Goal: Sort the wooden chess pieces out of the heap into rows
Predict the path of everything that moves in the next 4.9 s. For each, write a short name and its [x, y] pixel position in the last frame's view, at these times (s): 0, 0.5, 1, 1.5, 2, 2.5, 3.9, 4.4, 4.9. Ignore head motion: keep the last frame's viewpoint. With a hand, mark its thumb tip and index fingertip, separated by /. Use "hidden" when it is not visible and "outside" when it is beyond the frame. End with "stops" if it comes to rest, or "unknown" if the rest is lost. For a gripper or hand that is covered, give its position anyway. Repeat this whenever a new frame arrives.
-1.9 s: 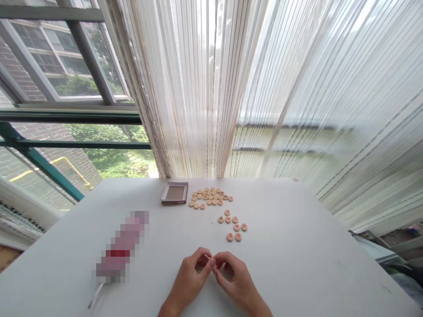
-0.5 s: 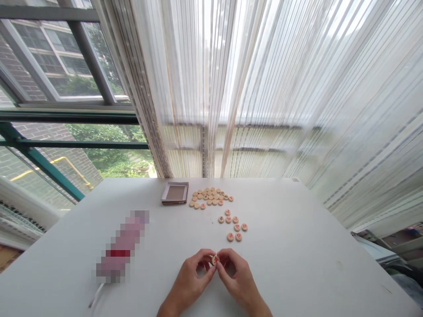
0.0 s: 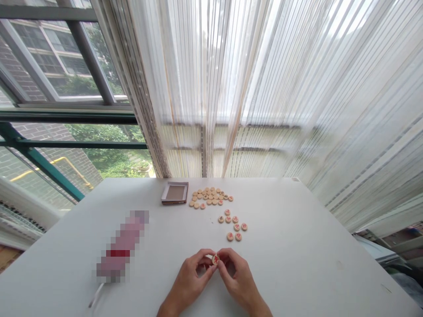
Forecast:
round wooden chess piece with red character: [215, 260] [217, 263] [216, 265] [216, 261] [216, 260] [216, 260] [232, 247] stops
right hand: [219, 261]/[216, 260] [216, 263]/[218, 264] [219, 259]/[219, 265] [218, 260]/[218, 263] [218, 260]/[219, 264] [219, 260]/[217, 260] [231, 251]/[231, 247] stops

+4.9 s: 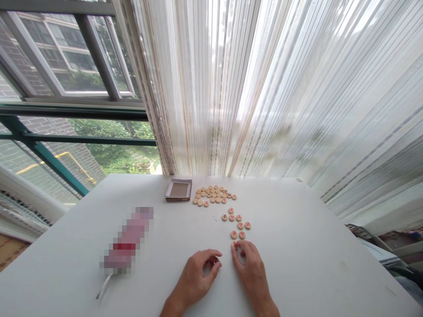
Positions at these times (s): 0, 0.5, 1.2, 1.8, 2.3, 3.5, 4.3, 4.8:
round wooden chess piece with black character: [218, 200] [218, 200] [218, 200] [218, 200] hidden [213, 222] [223, 230] [222, 232]
left hand: [219, 264]/[222, 255] [219, 264]/[222, 255] [218, 259]/[221, 254] [206, 204]/[208, 202] [217, 202]/[221, 199] [214, 225]/[217, 223] [223, 232]/[223, 231] [221, 230]/[222, 229]
right hand: [234, 248]/[235, 248] [233, 248]/[235, 247] [238, 245]/[239, 243] [255, 203]/[253, 205] [254, 204]/[253, 207] [248, 208]/[245, 209] [225, 233]/[222, 232] [226, 236]/[222, 233]

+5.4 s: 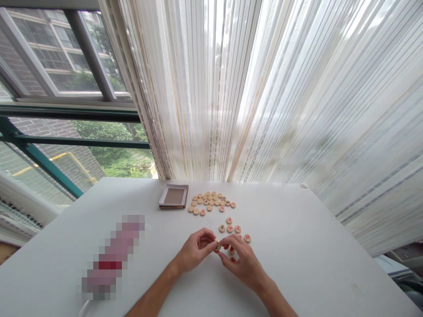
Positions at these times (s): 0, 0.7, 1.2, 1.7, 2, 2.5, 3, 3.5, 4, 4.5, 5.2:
round wooden chess piece with black character: [217, 247] [214, 239] [217, 241] [218, 245] [219, 244] [219, 246] [219, 245] [220, 244] [221, 248] [221, 248] [220, 243]
left hand: [217, 244]/[217, 240] [216, 245]/[217, 234] [218, 248]/[220, 236] [221, 252]/[222, 241] [221, 251]/[223, 241] [219, 245]/[220, 242] [219, 247]/[219, 242] [220, 250]/[221, 241] [222, 255]/[224, 245] [221, 256]/[223, 245] [221, 251]/[221, 240]
right hand: [223, 252]/[221, 247] [246, 229]/[247, 229] [230, 242]/[228, 243] [225, 248]/[222, 247] [225, 249]/[223, 247] [224, 250]/[222, 247] [223, 250]/[221, 247] [226, 247]/[223, 245] [223, 250]/[225, 249] [225, 245]/[224, 249] [226, 249]/[223, 245]

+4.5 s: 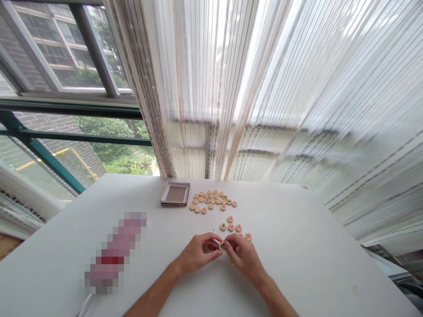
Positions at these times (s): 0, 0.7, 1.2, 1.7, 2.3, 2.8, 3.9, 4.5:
left hand: [222, 254]/[224, 243] [222, 249]/[222, 239] [220, 245]/[220, 239] [221, 244]/[218, 242] [219, 243]/[221, 238] [222, 250]/[222, 238] [223, 255]/[223, 246] [223, 251]/[222, 240]

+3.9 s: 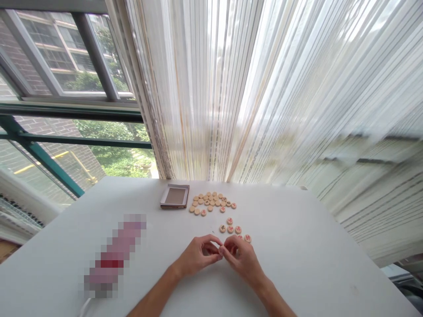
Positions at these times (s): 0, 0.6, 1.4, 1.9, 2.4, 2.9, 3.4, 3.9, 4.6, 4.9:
round wooden chess piece with black character: [221, 250] [221, 246] [219, 246] [219, 250] [219, 247] [221, 244] [220, 248] [222, 250] [232, 237] [239, 231]
left hand: [223, 258]/[223, 248] [222, 253]/[221, 242] [221, 250]/[220, 244] [221, 248]/[219, 246] [218, 246]/[219, 243] [222, 251]/[221, 241] [223, 255]/[222, 245] [222, 257]/[223, 248] [220, 249]/[221, 243] [220, 247]/[220, 244]
right hand: [223, 247]/[225, 250] [226, 250]/[223, 247] [223, 252]/[222, 248] [222, 254]/[220, 252] [223, 251]/[221, 248] [226, 248]/[222, 245] [225, 249]/[224, 249] [224, 247]/[225, 251] [233, 239]/[231, 236] [242, 232]/[238, 230]

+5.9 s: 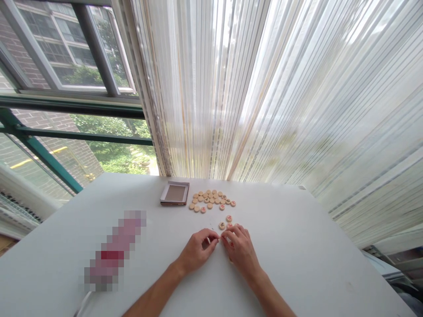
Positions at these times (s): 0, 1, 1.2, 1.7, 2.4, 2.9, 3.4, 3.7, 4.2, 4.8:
round wooden chess piece with red character: [221, 207] [221, 207] [221, 207] [221, 207] hidden hidden [222, 207] [220, 210] [209, 216] [208, 211]
left hand: [218, 240]/[221, 240] [215, 241]/[219, 241] [215, 241]/[219, 240] [214, 235]/[217, 235] [216, 207]/[229, 202] [222, 206]/[227, 204] [222, 209]/[225, 210] [220, 212]/[223, 213] [210, 220]/[214, 217] [211, 215]/[211, 211]
right hand: [225, 236]/[223, 238] [232, 236]/[229, 240] [236, 233]/[231, 232] [257, 220]/[255, 216] [262, 218]/[258, 216] [261, 217]/[257, 215] [260, 218]/[255, 216] [257, 218]/[253, 216] [240, 209]/[239, 204] [230, 207]/[227, 203]

